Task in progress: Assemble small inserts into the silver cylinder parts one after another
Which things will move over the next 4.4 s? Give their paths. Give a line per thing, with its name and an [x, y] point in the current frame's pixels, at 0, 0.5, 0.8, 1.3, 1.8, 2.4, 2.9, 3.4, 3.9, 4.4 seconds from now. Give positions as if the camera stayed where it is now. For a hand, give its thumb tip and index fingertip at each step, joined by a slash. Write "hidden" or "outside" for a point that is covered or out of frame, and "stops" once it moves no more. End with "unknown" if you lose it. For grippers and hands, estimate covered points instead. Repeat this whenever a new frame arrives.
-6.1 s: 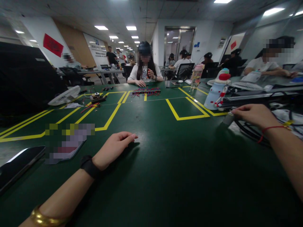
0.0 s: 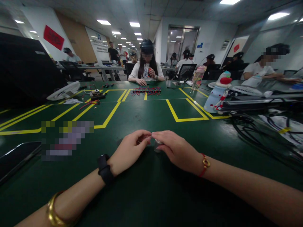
silver cylinder: [158, 144] [156, 142] [161, 141] [209, 117] [225, 123] stops
left hand: [151, 138]/[154, 136] [156, 135]/[157, 137] [154, 142]/[156, 142] [130, 133]/[132, 132] [127, 134]/[128, 134] stops
right hand: [161, 148]/[151, 140] [157, 150]/[157, 139] [161, 148]/[161, 138] [204, 119]/[208, 114] [161, 150]/[159, 139] [229, 113]/[230, 114] [229, 116]/[232, 117] [228, 117]/[232, 118] [229, 118]/[229, 118] [227, 118]/[231, 116]

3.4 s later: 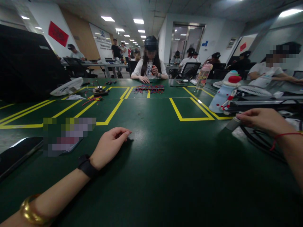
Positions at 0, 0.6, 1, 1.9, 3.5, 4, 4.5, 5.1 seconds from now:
silver cylinder: [233, 124] [233, 124] [233, 124] [158, 137] [189, 126] [214, 125] [236, 123] [236, 123]
left hand: [130, 133]/[131, 133] [131, 132]/[131, 133] [131, 132]/[131, 134] [134, 135]/[133, 136] [147, 132]/[150, 128] [127, 126]/[129, 127] [128, 127]/[130, 129] [129, 128]/[130, 129]
right hand: [237, 118]/[240, 118] [237, 118]/[237, 119] [236, 119]/[240, 117] [161, 145]/[158, 131] [189, 128]/[190, 119] [210, 129]/[215, 115] [199, 120]/[197, 119] [241, 118]/[243, 118]

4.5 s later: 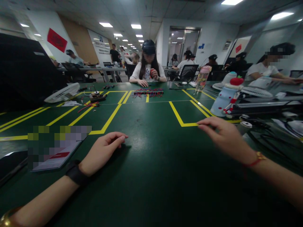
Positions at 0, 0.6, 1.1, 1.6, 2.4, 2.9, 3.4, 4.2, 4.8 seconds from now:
silver cylinder: [243, 129] [243, 129] [243, 129] [172, 143] [168, 148] [174, 145] [247, 128] stops
small dark metal insert: hidden hidden hidden hidden [162, 134] [160, 154] [161, 155] hidden hidden
left hand: [126, 137]/[128, 138] [127, 138]/[128, 138] [128, 138]/[129, 139] [138, 138]/[138, 139] [162, 140]/[163, 138] [158, 151]/[160, 145] [119, 137]/[121, 137] stops
right hand: [203, 127]/[200, 126] [247, 122]/[248, 122] [244, 124]/[247, 123] [176, 147]/[175, 136] [167, 159]/[168, 146] [174, 151]/[174, 138] [239, 129]/[252, 119] [253, 120]/[253, 120] [254, 124]/[256, 123]

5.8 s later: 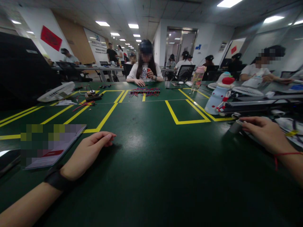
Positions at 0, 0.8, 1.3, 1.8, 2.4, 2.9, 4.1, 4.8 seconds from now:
silver cylinder: [236, 127] [161, 146] [162, 145] [203, 123] [234, 128] [234, 128] [234, 128] [160, 147]
small dark metal insert: hidden [161, 142] [154, 139] [155, 151] [155, 151] hidden hidden hidden
left hand: [112, 135]/[115, 136] [131, 137]/[133, 134] [153, 140]/[154, 140] [140, 141]/[142, 138] [119, 137]/[119, 140] stops
right hand: [242, 124]/[242, 121] [161, 156]/[161, 133] [163, 153]/[160, 139] [199, 127]/[201, 118] [161, 156]/[159, 144] [238, 120]/[240, 119] [240, 124]/[240, 123] [163, 153]/[158, 142]

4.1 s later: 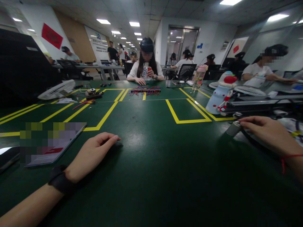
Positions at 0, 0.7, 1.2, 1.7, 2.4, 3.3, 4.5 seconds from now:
silver cylinder: [234, 129] [160, 146] [161, 145] [161, 145] [235, 125] [237, 127] [236, 127]
small dark metal insert: hidden hidden [161, 139] [153, 139] [155, 152] hidden hidden
left hand: [119, 137]/[120, 140] [117, 137]/[118, 140] [161, 139]/[164, 142] [153, 140]/[154, 141] [117, 135]/[120, 135] [121, 136]/[122, 139] [120, 138]/[122, 140]
right hand: [241, 124]/[241, 123] [163, 153]/[158, 141] [161, 156]/[161, 134] [162, 154]/[159, 135] [230, 125]/[235, 119] [240, 119]/[242, 119] [235, 126]/[241, 121]

